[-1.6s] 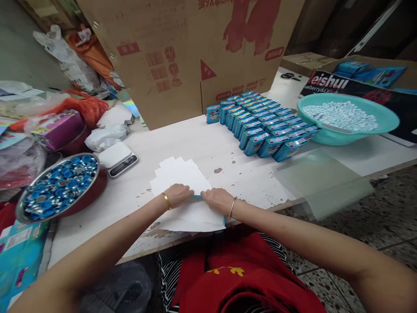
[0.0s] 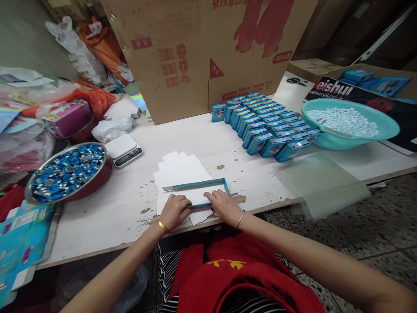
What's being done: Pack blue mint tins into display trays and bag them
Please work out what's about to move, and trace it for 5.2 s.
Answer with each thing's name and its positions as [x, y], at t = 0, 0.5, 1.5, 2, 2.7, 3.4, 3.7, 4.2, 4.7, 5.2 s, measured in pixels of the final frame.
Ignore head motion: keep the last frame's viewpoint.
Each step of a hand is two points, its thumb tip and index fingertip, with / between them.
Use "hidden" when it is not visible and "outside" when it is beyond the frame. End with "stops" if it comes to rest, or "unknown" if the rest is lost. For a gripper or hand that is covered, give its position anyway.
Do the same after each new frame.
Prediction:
blue and white cardboard display tray: [197, 194] [198, 195] [212, 201] [212, 194] [208, 181] [203, 182] [203, 179] [206, 158] stops
bunch of three blue mint tins: [277, 145] [277, 145] [277, 145] [277, 145] [277, 145] [277, 145] [277, 145] [277, 145] [275, 133] [266, 134]
left hand: [192, 207]/[191, 207] [191, 206]/[190, 207] [198, 225]/[201, 221] [214, 211]/[213, 217] [211, 199]/[193, 187] [209, 212]/[212, 210] [207, 203]/[208, 207] [215, 177]/[220, 169] [266, 143]/[267, 119] [265, 147]/[267, 124]
right hand: [213, 203]/[205, 196] [210, 205]/[205, 194] [222, 228]/[221, 220] [234, 226]/[220, 214] [223, 205]/[224, 188] [214, 207]/[213, 211] [217, 207]/[212, 196] [235, 178]/[242, 161] [297, 129]/[293, 131] [280, 131]/[276, 129]

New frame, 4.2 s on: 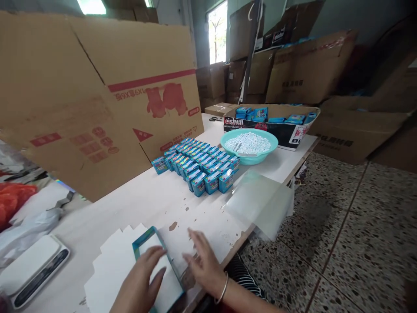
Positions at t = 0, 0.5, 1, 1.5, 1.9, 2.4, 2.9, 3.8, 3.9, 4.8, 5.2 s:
blue and white cardboard display tray: [160, 271] [160, 271] [160, 271] [160, 271] [160, 271] [160, 271] [162, 287] [159, 246] stops
bunch of three blue mint tins: [212, 182] [211, 180] [204, 184] [204, 187] [202, 190] [204, 195] [149, 242] stops
bunch of three blue mint tins: [195, 180] [195, 180] [195, 180] [195, 180] [195, 180] [195, 180] [195, 180] [192, 172] [192, 177] [198, 200] [198, 204]
left hand: [162, 268]/[167, 250] [209, 191]/[198, 172] [209, 195]/[201, 176] [207, 198]/[200, 179] [206, 204]/[201, 179] [209, 206]/[203, 178] [150, 258]/[131, 217] [200, 185]/[191, 161] [201, 180]/[192, 159] [199, 215]/[201, 184] [198, 217]/[201, 184]
right hand: [187, 255]/[188, 229] [224, 172]/[224, 172] [212, 179]/[211, 175] [212, 177]/[204, 174] [210, 181]/[204, 177] [212, 183]/[203, 179] [173, 281]/[172, 246] [188, 229]/[186, 219] [189, 233]/[186, 220] [207, 192]/[205, 184] [200, 215]/[202, 189]

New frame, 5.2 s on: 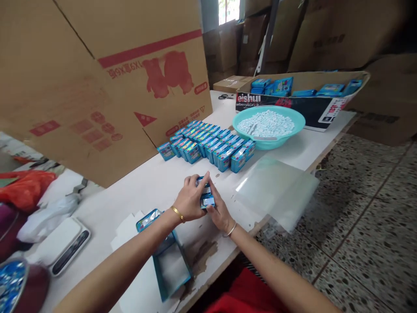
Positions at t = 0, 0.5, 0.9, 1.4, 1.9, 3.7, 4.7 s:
blue and white cardboard display tray: [168, 263] [164, 285] [166, 275] [172, 257] [170, 251] [165, 245] [165, 245]
bunch of three blue mint tins: [205, 194] [160, 278] [164, 277] [170, 262] [171, 260] [159, 260] [159, 260]
stack of clear plastic bags: [277, 191] [277, 191] [277, 191] [277, 191] [277, 191] [269, 188] [262, 186]
left hand: [206, 207]/[209, 172] [163, 311]/[129, 267] [162, 305]/[151, 261] [175, 288]/[168, 249] [171, 281]/[172, 247] [230, 312]/[233, 277] [252, 209]/[252, 197]
right hand: [208, 207]/[210, 178] [186, 292]/[179, 255] [190, 287]/[179, 259] [190, 282]/[180, 260] [188, 283]/[177, 259] [231, 185]/[232, 175] [276, 183]/[299, 176]

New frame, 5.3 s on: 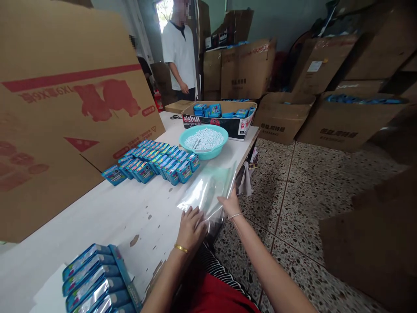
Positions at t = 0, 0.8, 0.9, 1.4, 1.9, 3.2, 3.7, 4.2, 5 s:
stack of clear plastic bags: [210, 193] [140, 240] [142, 240] [147, 233] [145, 239] [131, 263] stops
single clear plastic bag: hidden hidden hidden hidden hidden [151, 249] [146, 254] [144, 254] [138, 266]
left hand: [203, 222]/[205, 213] [173, 257]/[167, 242] [179, 261]/[170, 243] outside/[117, 302] outside [153, 299]/[157, 298] [146, 281]/[149, 294] [141, 281]/[150, 292] [135, 270]/[149, 277]
right hand: [218, 196]/[228, 181] [161, 218]/[160, 199] [166, 221]/[169, 197] [151, 255]/[143, 247] [152, 251]/[146, 248] [151, 260]/[155, 263] [147, 282]/[146, 261] [153, 256]/[162, 254] [150, 250]/[141, 245]

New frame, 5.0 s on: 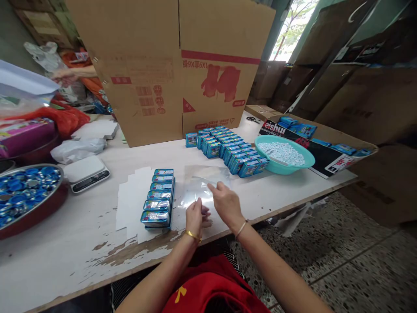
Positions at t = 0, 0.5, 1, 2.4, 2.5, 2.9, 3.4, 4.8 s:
blue and white cardboard display tray: [163, 203] [163, 203] [163, 203] [158, 212] [144, 225] [119, 290] [130, 291] [145, 260]
bunch of three blue mint tins: [162, 181] [162, 181] [162, 181] [154, 185] [135, 196] [118, 246] [133, 246] [153, 226]
bunch of three blue mint tins: [158, 208] [158, 208] [158, 208] [150, 222] [131, 242] outside outside [135, 280]
single clear plastic bag: [205, 196] [207, 195] [209, 171] [193, 185] [182, 179] [159, 203] [152, 197] [152, 189]
left hand: [204, 196]/[206, 208] [207, 229]/[215, 216] [229, 191]/[230, 179] [136, 203]/[145, 202] [122, 212]/[133, 211] [97, 273]/[105, 262] [110, 271]/[118, 250] [140, 220]/[143, 206]
right hand: [217, 192]/[209, 185] [207, 207]/[202, 198] [225, 189]/[213, 176] [191, 198]/[179, 186] [180, 200]/[168, 191] [174, 221]/[169, 218] [160, 213]/[163, 217] [171, 211]/[167, 205]

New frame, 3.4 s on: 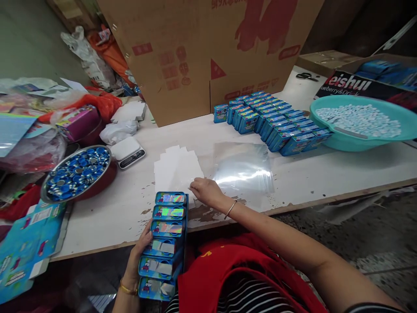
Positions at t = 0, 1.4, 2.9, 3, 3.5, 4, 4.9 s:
blue and white cardboard display tray: [171, 245] [180, 225] [180, 225] [180, 225] [180, 225] [181, 194] [202, 193]
bunch of three blue mint tins: [169, 213] [184, 198] [184, 198] [184, 198] [184, 198] [172, 175] [187, 180]
bunch of three blue mint tins: [160, 268] [174, 240] [174, 240] [174, 240] [174, 240] [192, 197] [217, 194]
single clear plastic bag: [181, 172] [181, 165] [190, 161] [189, 164] [185, 194] [183, 189] [203, 186]
left hand: [154, 231]/[157, 216] [172, 192]/[173, 180] [173, 189]/[171, 196] [172, 192]/[170, 199] [162, 229]/[161, 236] [187, 223]/[184, 233] [231, 228]/[231, 231]
right hand: [190, 188]/[193, 191] [200, 186]/[195, 181] [205, 191]/[210, 189] [205, 192]/[208, 194] [198, 236]/[200, 238] [210, 198]/[212, 206] [236, 185]/[237, 189]

